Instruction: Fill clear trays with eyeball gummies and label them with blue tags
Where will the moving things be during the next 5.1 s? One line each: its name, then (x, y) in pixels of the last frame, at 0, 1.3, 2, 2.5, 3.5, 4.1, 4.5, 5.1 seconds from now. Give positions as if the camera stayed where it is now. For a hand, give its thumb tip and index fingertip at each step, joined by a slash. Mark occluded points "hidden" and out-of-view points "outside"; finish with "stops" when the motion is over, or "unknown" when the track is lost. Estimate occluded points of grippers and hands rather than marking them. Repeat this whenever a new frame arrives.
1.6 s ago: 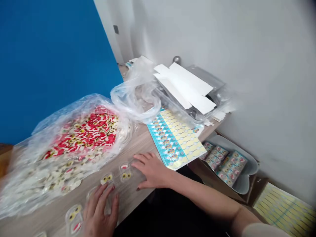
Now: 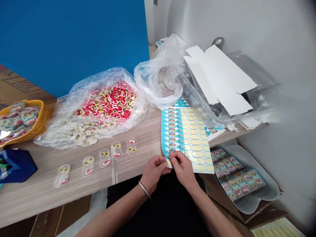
clear tray with eyeball gummies: (132, 146) (132, 146) (132, 146) (131, 147) (133, 158) (133, 155) stops
blue printed label tag: (170, 161) (170, 157) (140, 155) (95, 156) (121, 156) (130, 161) (116, 175) (120, 171)
left hand: (170, 162)/(168, 163) (164, 167)/(172, 166) (136, 161)/(137, 160) (90, 166)/(92, 167) (112, 161)/(114, 162) (129, 159)/(127, 165) (105, 172)/(106, 177) (112, 168)/(114, 172)
right hand: (172, 157)/(170, 160) (176, 152)/(174, 156) (141, 172)/(132, 169) (131, 155)/(128, 139) (135, 168)/(134, 149) (139, 157)/(139, 155) (140, 164)/(137, 150) (136, 165)/(131, 150)

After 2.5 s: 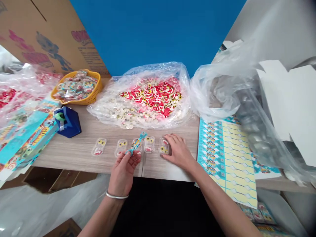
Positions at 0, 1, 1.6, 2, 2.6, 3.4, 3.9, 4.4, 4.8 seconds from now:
clear tray with eyeball gummies: (164, 146) (165, 159) (168, 157) (168, 158) (166, 157) stops
blue printed label tag: (137, 144) (157, 152) (166, 162) (157, 174) (159, 171) (160, 167) (157, 168) (161, 167) (165, 168)
left hand: (132, 152)/(131, 153) (151, 155)/(150, 157) (165, 161)/(160, 165) (148, 167)/(146, 170) (153, 164)/(152, 168) (153, 162)/(153, 166) (149, 161)/(149, 166) (152, 160)/(153, 166) (156, 160)/(156, 165)
right hand: (163, 155)/(164, 137) (166, 170)/(169, 150) (176, 162)/(175, 160) (171, 169)/(171, 153) (166, 168)/(165, 150) (171, 168)/(167, 151) (166, 167)/(165, 152) (163, 166)/(163, 151) (162, 167)/(164, 151)

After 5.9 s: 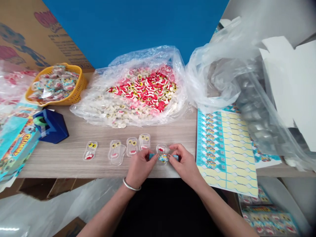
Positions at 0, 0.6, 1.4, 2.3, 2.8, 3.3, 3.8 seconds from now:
clear tray with eyeball gummies: (162, 155) (161, 157) (152, 175) (148, 169) (161, 174) (165, 173) (172, 169)
blue printed label tag: (162, 157) (161, 157) (149, 173) (148, 170) (160, 175) (165, 174) (171, 171)
left hand: (160, 154)/(155, 160) (157, 154)/(152, 159) (150, 178)/(143, 181) (145, 171)/(144, 167) (158, 173)/(159, 168) (164, 176)/(164, 171) (162, 171)/(158, 167)
right hand: (170, 155)/(169, 150) (168, 155)/(165, 149) (159, 170)/(157, 163) (158, 170)/(160, 153) (169, 169)/(169, 173) (167, 172)/(168, 167) (176, 168)/(172, 164)

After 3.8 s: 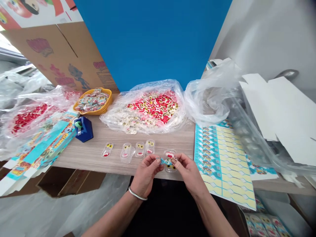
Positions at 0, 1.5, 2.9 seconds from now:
clear tray with eyeball gummies: (150, 147) (150, 147) (168, 151)
left hand: (162, 160)/(160, 160) (99, 99)/(98, 98) (176, 145)/(177, 136)
right hand: (172, 159)/(170, 159) (166, 163)/(166, 162) (169, 161)/(169, 145)

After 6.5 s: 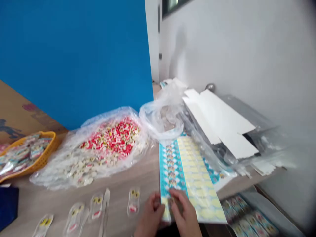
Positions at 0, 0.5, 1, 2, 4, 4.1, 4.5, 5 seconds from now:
blue and yellow label sheet: (188, 178) (188, 176) (188, 174) (187, 178) (185, 172) stops
blue printed label tag: hidden hidden hidden (173, 192) hidden (150, 194) (133, 210) (132, 195)

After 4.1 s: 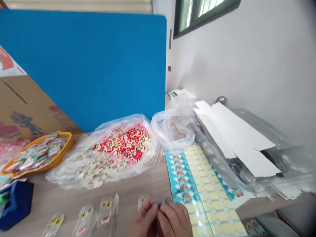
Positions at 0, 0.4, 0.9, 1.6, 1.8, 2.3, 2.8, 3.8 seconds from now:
clear tray with eyeball gummies: (143, 203) (143, 203) (143, 203) (142, 206) (142, 207) (144, 225) (151, 217) (157, 231)
blue printed label tag: (163, 205) (145, 220) (143, 203) (142, 207) (141, 209) (141, 223) (149, 215) (156, 230)
right hand: (162, 212)/(155, 210) (157, 218)/(156, 197) (149, 201)/(149, 203) (146, 202)/(145, 193) (147, 203)/(144, 196) (150, 222)/(148, 211) (154, 216)/(155, 198) (159, 227)/(160, 227)

